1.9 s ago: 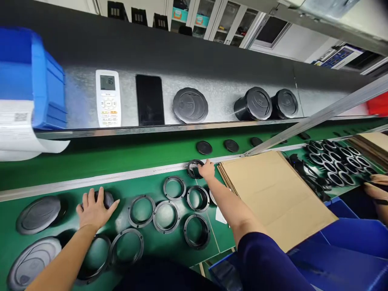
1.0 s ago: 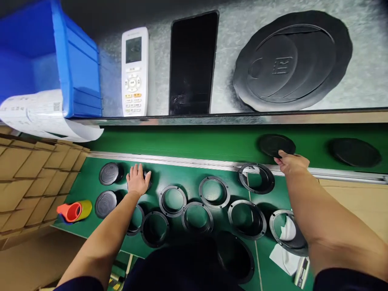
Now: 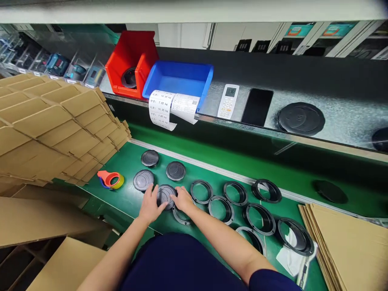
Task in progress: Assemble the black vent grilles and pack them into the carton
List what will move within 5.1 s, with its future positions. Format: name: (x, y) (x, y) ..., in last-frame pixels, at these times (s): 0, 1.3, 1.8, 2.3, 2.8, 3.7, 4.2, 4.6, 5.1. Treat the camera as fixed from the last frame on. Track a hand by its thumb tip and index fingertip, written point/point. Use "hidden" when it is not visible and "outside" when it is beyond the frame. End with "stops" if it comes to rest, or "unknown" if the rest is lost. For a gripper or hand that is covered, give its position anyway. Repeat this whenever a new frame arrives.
black round vent grille: (166, 196) (171, 192) (169, 193) (167, 194) (164, 194) (164, 194) (165, 193) (163, 195) (181, 211)
black round vent grille: (330, 192) (330, 192) (328, 189) (268, 190) (206, 190) (198, 186) stops
left hand: (165, 201)/(158, 185) (174, 197)/(171, 181) unknown
right hand: (172, 195)/(174, 189) (308, 188)/(308, 189) (327, 192)/(324, 192) unknown

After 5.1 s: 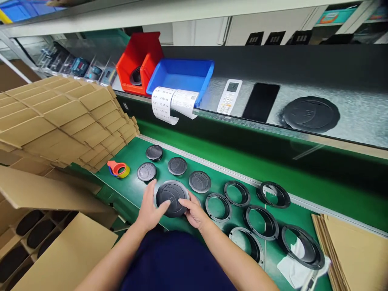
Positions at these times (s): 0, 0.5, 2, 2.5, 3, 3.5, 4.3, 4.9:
black round vent grille: (172, 198) (144, 206) (125, 209) (125, 210) (108, 214) (103, 214) (111, 213) (106, 218)
left hand: (169, 203)/(159, 181) (150, 206)/(152, 198) (131, 211)/(132, 196) (124, 222)/(128, 194) (112, 224)/(119, 199) (110, 228)/(110, 201) (106, 223)/(102, 225) (107, 224)/(96, 220)
right hand: (178, 200)/(178, 188) (158, 207)/(160, 191) (140, 208)/(141, 196) (139, 212)/(140, 195) (124, 211)/(126, 197) (116, 216)/(117, 197) (134, 215)/(124, 214) (135, 217)/(123, 211)

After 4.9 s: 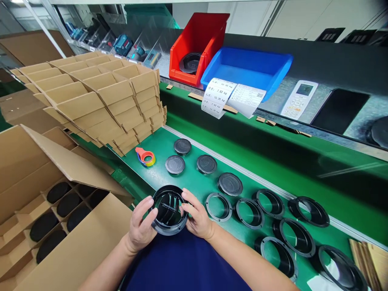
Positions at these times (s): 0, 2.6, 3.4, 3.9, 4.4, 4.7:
black round vent grille: (168, 210) (17, 272) (12, 277) stops
left hand: (155, 213)/(157, 210) (38, 259)/(32, 268) (49, 248)/(43, 256) (87, 202)/(86, 201) (171, 167)/(166, 169) (174, 165)/(170, 168)
right hand: (183, 212)/(180, 206) (118, 210)/(128, 208) (124, 209)/(133, 207) (144, 213)/(145, 207) (189, 217)/(190, 210) (204, 216)/(204, 209)

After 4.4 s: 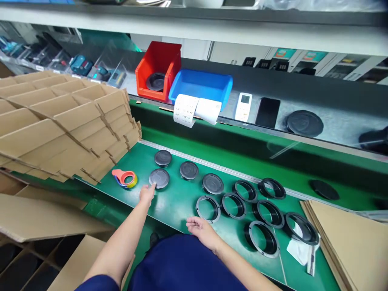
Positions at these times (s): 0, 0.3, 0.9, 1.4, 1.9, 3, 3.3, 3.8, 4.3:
black round vent grille: (159, 179) (161, 178) (173, 203) (178, 204) (178, 205) (183, 217) (180, 213) (153, 250) outside
left hand: (156, 181)/(151, 184) (159, 179)/(155, 183) (169, 205)/(163, 204) (169, 206)/(164, 208) (169, 208)/(162, 210) (166, 219)/(165, 227) (176, 233)/(165, 204) (157, 254)/(132, 234) outside
right hand: (185, 230)/(184, 222) (199, 223)/(197, 216) (185, 215)/(181, 188) (193, 215)/(185, 189) (192, 222)/(185, 187) (194, 212)/(196, 203) (189, 224)/(182, 201) (166, 260)/(153, 234) outside/(88, 269)

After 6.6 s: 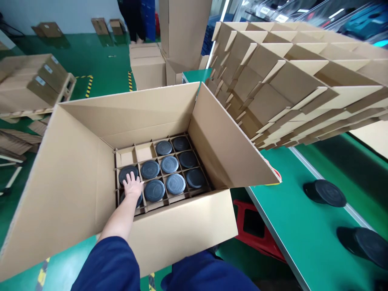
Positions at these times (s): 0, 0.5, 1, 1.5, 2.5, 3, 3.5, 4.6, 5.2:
black round vent grille: (328, 193) (328, 193) (328, 193) (328, 193) (360, 246) outside outside outside outside
left hand: (142, 181)/(138, 177) (149, 185)/(145, 181) (206, 205)/(203, 198) (318, 266)/(299, 250) outside/(373, 246) outside outside outside outside

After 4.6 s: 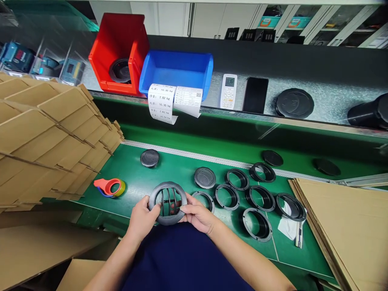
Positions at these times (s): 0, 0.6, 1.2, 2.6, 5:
black round vent grille: (168, 203) (169, 202) (170, 217) (127, 285) outside
left hand: (159, 203)/(154, 209) (158, 204)/(154, 207) (157, 209)/(153, 214) (125, 270)/(122, 265) unknown
right hand: (181, 209)/(175, 193) (177, 218)/(179, 188) (185, 212)/(183, 207) outside/(136, 258) outside

